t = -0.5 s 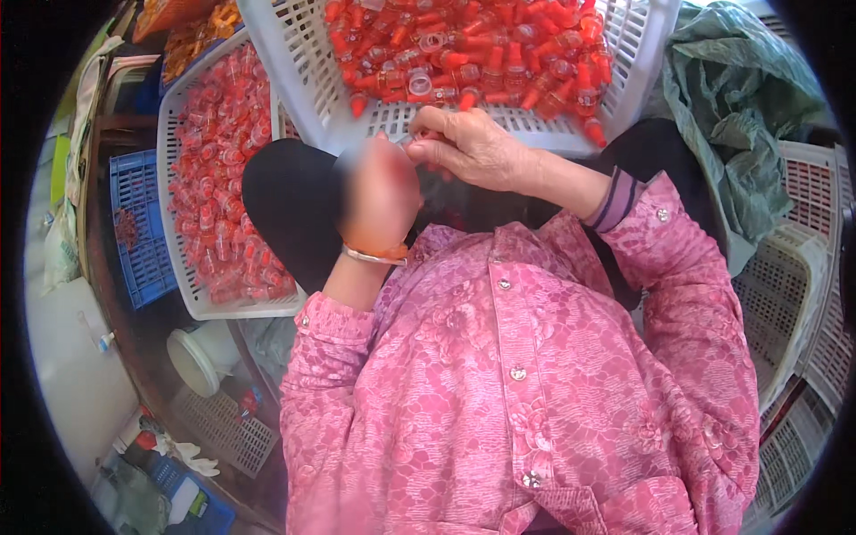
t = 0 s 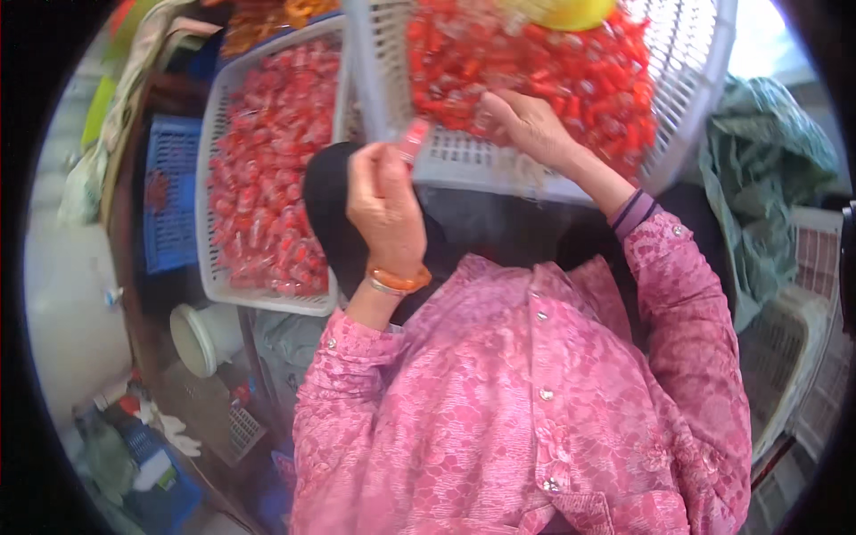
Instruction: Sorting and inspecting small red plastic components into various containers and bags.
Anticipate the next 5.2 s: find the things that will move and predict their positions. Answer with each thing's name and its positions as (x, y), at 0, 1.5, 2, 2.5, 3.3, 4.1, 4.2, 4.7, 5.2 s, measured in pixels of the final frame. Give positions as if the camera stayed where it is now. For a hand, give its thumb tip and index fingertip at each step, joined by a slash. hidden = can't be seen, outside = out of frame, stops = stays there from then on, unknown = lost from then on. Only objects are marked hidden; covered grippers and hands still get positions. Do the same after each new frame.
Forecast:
small red plastic bottle: hidden hidden (480, 142) (485, 133) (468, 163) (250, 153) (244, 141) hidden hidden
clear plastic cap: hidden (594, 60) (509, 125) (503, 127) (479, 153) (247, 137) (245, 128) hidden hidden
clear plastic cap: hidden hidden hidden hidden hidden hidden (513, 109) (570, 88) (616, 57)
left hand: (389, 147)/(396, 151) (501, 104)/(503, 93) (480, 102)/(492, 110) (478, 99)/(483, 121) (464, 138)/(469, 154) (241, 151)/(243, 150) (233, 133)/(240, 129) (301, 46)/(313, 47) (515, 93)/(518, 77)
right hand: (478, 112)/(485, 121) (610, 47)/(591, 43) (517, 116)/(512, 113) (511, 132)/(509, 123) (500, 136)/(500, 164) (504, 109)/(506, 96) (519, 113)/(516, 98) (596, 87)/(565, 73) (640, 59)/(618, 45)

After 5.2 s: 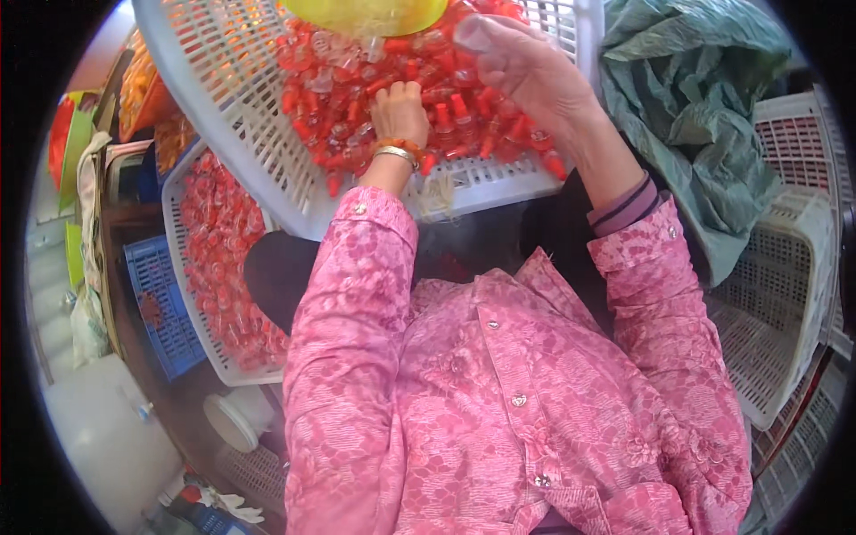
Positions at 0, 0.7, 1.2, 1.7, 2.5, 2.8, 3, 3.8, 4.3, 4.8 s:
clear plastic cap: (472, 35) (458, 73) (406, 159) (257, 186) hidden hidden hidden hidden hidden hidden
small red plastic bottle: hidden (389, 112) (397, 165) (257, 213) hidden hidden hidden hidden hidden hidden
small red plastic bottle: hidden hidden hidden hidden hidden hidden hidden (352, 111) (398, 111) hidden
left hand: (417, 105)/(414, 88) (386, 112)/(387, 109) (392, 149)/(399, 155) (230, 223)/(251, 217) (206, 158)/(210, 158) (209, 168)/(219, 159) (339, 152)/(337, 141) (342, 118)/(341, 116) (390, 109)/(401, 123) (436, 128)/(426, 132)
right hand: (497, 23)/(473, 19) (447, 76)/(450, 65) (413, 156)/(411, 172) (388, 123)/(390, 115) (408, 160)/(388, 138) (401, 133)/(394, 103) (353, 134)/(348, 104) (374, 65)/(361, 49) (431, 112)/(425, 106) (454, 117)/(452, 153)

